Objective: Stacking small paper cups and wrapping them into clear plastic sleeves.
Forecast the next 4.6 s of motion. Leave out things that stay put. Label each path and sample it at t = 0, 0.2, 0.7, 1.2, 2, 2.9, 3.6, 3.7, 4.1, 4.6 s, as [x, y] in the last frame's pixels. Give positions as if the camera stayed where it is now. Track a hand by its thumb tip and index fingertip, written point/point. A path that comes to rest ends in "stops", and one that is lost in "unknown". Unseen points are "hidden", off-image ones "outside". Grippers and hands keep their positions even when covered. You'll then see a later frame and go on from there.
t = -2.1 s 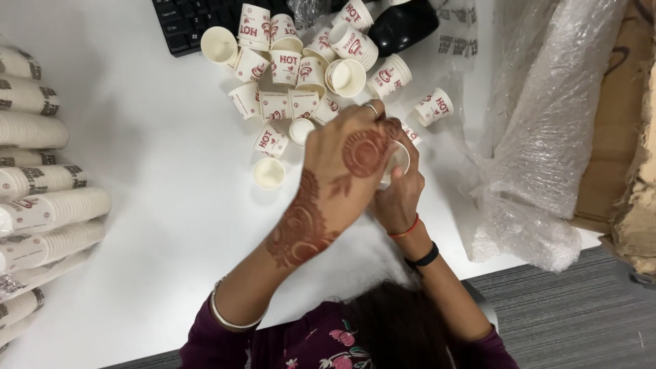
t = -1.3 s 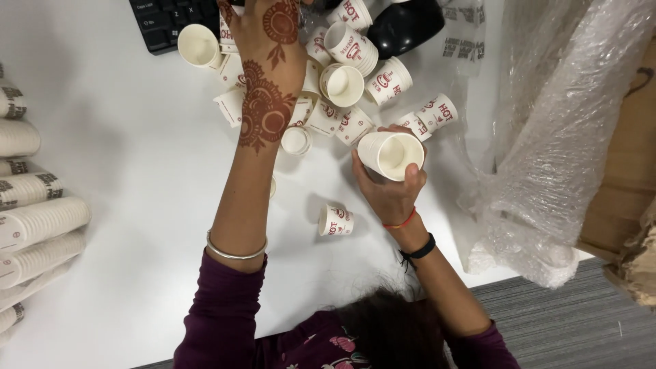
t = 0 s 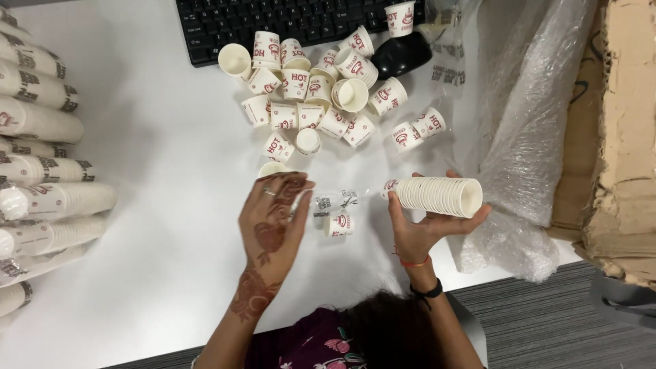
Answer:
tall stack of paper cups: [435, 195] [437, 193] [440, 179] [412, 227] [448, 217] [414, 200] [367, 188] [363, 187] [347, 180] [327, 171]
clear printed plastic sleeve: [336, 202] [309, 212] [291, 215] [295, 199] [280, 203] [320, 195] [314, 205] [314, 213] [310, 246] [322, 233]
small printed paper cup: [273, 172] [273, 172] [273, 172] [273, 172] [273, 172] [273, 172] [230, 190] [208, 190] [191, 173] [186, 133]
left hand: [309, 199]/[304, 180] [362, 220]/[343, 182] [340, 197]/[346, 187] [334, 195]/[346, 188] [337, 221]/[350, 209] [376, 240]/[390, 200] [330, 226]/[314, 173] [339, 225]/[324, 175] [365, 204]/[351, 152] [347, 166]/[338, 141]
right hand: [396, 193]/[487, 205] [394, 193]/[489, 201] [395, 180]/[490, 189] [372, 235]/[462, 225] [403, 223]/[525, 212] [390, 204]/[439, 198] [366, 192]/[391, 179] [361, 193]/[390, 178] [376, 190]/[363, 161] [335, 211]/[365, 156]

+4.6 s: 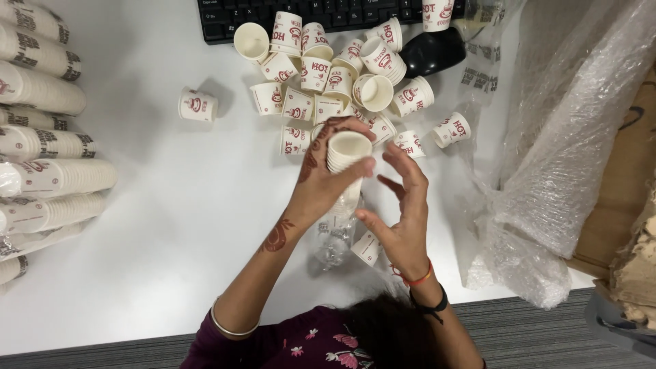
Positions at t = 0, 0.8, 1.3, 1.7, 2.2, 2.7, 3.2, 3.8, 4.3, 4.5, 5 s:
tall stack of paper cups: [348, 164] [370, 161] [339, 147] [343, 149] [341, 142] [346, 129] [356, 136] [364, 132] [372, 154] [372, 160] [357, 156]
clear printed plastic sleeve: [336, 231] [351, 224] [338, 198] [349, 194] [346, 188] [361, 174] [355, 181] [371, 162] [374, 171] [373, 177] [360, 171]
small printed paper cup: [198, 106] [225, 60] stops
left hand: [373, 161]/[364, 131] [395, 176]/[386, 147] [356, 132]/[338, 111] [358, 127]/[340, 108] [360, 133]/[344, 116] [373, 164]/[353, 114] [374, 169]/[376, 133] [376, 167]/[368, 133] [395, 198]/[369, 149] [391, 206]/[371, 147] [364, 184]/[362, 150]
right hand: [354, 210]/[392, 152] [325, 199]/[341, 147] [351, 210]/[391, 134] [326, 199]/[357, 144] [324, 186]/[348, 139] [351, 183]/[375, 129] [377, 162]/[378, 158] [385, 150]/[394, 128] [352, 176]/[365, 132] [343, 183]/[359, 140] [376, 171]/[378, 137]

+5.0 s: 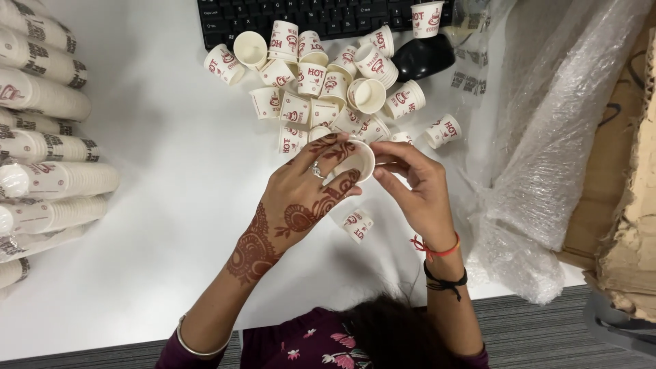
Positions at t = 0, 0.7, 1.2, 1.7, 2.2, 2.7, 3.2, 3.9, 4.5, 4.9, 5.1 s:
tall stack of paper cups: [352, 162] [341, 178] [329, 185] [346, 185] [376, 189] [379, 194] [374, 178] [389, 195] [386, 193] [382, 183] [372, 189]
clear printed plastic sleeve: [355, 176] [343, 190] [322, 180] [348, 194] [374, 197] [374, 201] [371, 182] [389, 206] [386, 195] [382, 183] [372, 189]
left hand: [359, 189]/[355, 156] [344, 205]/[326, 195] [339, 206]/[336, 214] [368, 205]/[367, 206] [385, 232]/[368, 213] [362, 181]/[359, 170] [357, 158]/[354, 157] [382, 176]/[382, 180] [370, 186]/[386, 172] [373, 160]/[380, 147] [368, 158]/[362, 152]
right hand: [370, 177]/[371, 144] [361, 183]/[357, 174] [351, 186]/[343, 175] [364, 217]/[347, 170] [350, 194]/[365, 164] [351, 194]/[366, 156] [372, 210]/[381, 149] [377, 218]/[390, 203] [389, 218]/[392, 183] [382, 209]/[381, 198] [379, 220]/[372, 210]

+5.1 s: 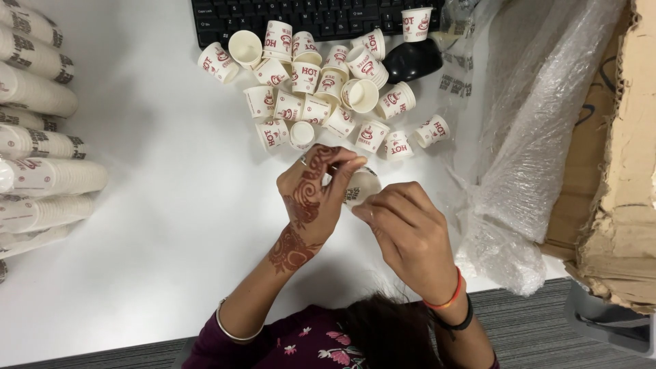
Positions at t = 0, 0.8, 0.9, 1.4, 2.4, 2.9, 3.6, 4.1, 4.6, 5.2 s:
tall stack of paper cups: [362, 189] [356, 199] [355, 200] [370, 202] [373, 163] [379, 185] [351, 181] [342, 179] [262, 187] [78, 130]
clear printed plastic sleeve: [362, 189] [356, 199] [355, 200] [370, 200] [372, 167] [379, 185] [351, 179] [342, 179] [264, 185] [78, 130]
left hand: [358, 158]/[352, 152] [349, 175]/[346, 167] [358, 172]/[338, 180] [384, 192]/[367, 186] [360, 193]/[366, 186] [369, 183]/[372, 172] [354, 219]/[350, 188] [347, 196]/[333, 172] [228, 193]/[237, 194] [150, 226]/[150, 223]
right hand: [368, 218]/[362, 208] [363, 224]/[356, 214] [362, 226]/[353, 218] [371, 188]/[393, 176] [399, 180]/[397, 176] [392, 192]/[390, 176] [374, 206]/[360, 194] [358, 209]/[371, 156] [244, 219]/[244, 171] [120, 156]/[110, 127]

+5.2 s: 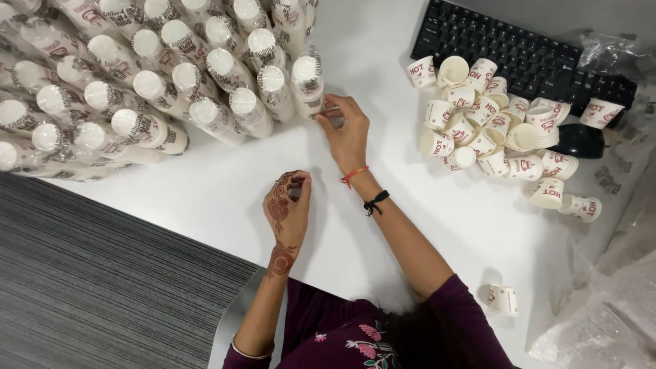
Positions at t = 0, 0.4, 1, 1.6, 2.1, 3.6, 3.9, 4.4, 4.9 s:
small printed paper cup: [502, 298] [502, 298] [502, 298] [475, 256] [467, 229] [463, 225] [453, 239] [414, 218] [425, 229]
short stack of paper cups: [559, 165] [559, 165] [559, 165] [559, 165] [559, 165] [579, 200] [565, 217] [577, 242] [577, 242]
short stack of paper cups: [543, 125] [543, 125] [543, 125] [543, 125] [543, 125] [543, 125] [543, 125] [543, 125] [580, 166]
left hand: [306, 179]/[306, 177] [287, 179]/[301, 168] [438, 254]/[457, 241] [495, 294]/[508, 255] [519, 246]/[529, 219] [512, 240]/[509, 218] [504, 253]/[506, 232] [467, 232]/[463, 222] [473, 246]/[467, 238]
right hand: [316, 118]/[326, 96] [327, 119]/[321, 97] [464, 292]/[467, 283] [510, 273]/[536, 249] [587, 251]/[628, 235] [578, 205]/[593, 191] [536, 225]/[559, 205] [565, 212]/[601, 187] [615, 171]/[617, 158]

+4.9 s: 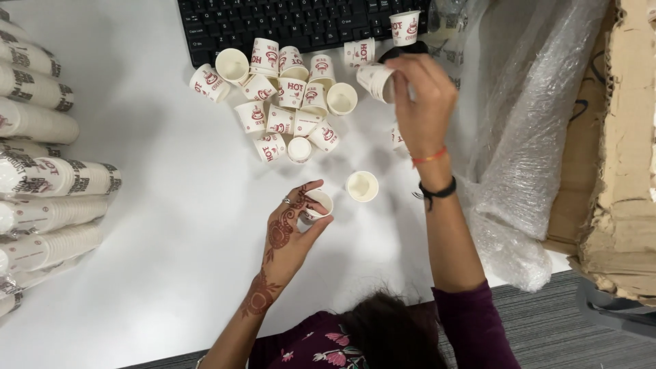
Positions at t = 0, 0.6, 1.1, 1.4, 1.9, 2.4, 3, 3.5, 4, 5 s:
small printed paper cup: [316, 205] [314, 207] [309, 198] [338, 195] hidden hidden hidden hidden hidden hidden
short stack of paper cups: [379, 82] [363, 193] [367, 201] [367, 201] [367, 201] [367, 201] [367, 201] [367, 201] [367, 201] hidden
small printed paper cup: [398, 135] [398, 135] [396, 136] [413, 161] hidden hidden hidden hidden hidden hidden
small printed paper cup: [432, 119] [432, 119] [432, 119] [432, 119] [432, 119] [418, 130] [408, 157] [422, 165] [405, 168] [378, 212]
small printed paper cup: [270, 148] [270, 148] [270, 148] [270, 148] [270, 148] [270, 148] [297, 173] [306, 186] [324, 212] hidden
small printed paper cup: [299, 150] [299, 150] [299, 150] [299, 150] [299, 150] [299, 150] [318, 161] [318, 167] [348, 186] [365, 211]
left hand: [331, 218]/[322, 214] [330, 218]/[325, 193] [324, 205]/[318, 175] [355, 213]/[347, 172] [361, 221]/[331, 153] [326, 179]/[301, 140] [324, 180]/[317, 148] [322, 173]/[312, 153] [338, 196]/[332, 178] [357, 208]/[366, 184]
right hand: [397, 78]/[388, 67] [372, 182]/[365, 165] [382, 160]/[384, 131] [389, 161]/[407, 133] [351, 214]/[344, 183] [400, 142]/[409, 114] [391, 177]/[416, 143] [432, 171]/[430, 150] [390, 210]/[403, 174] [355, 226]/[359, 202]

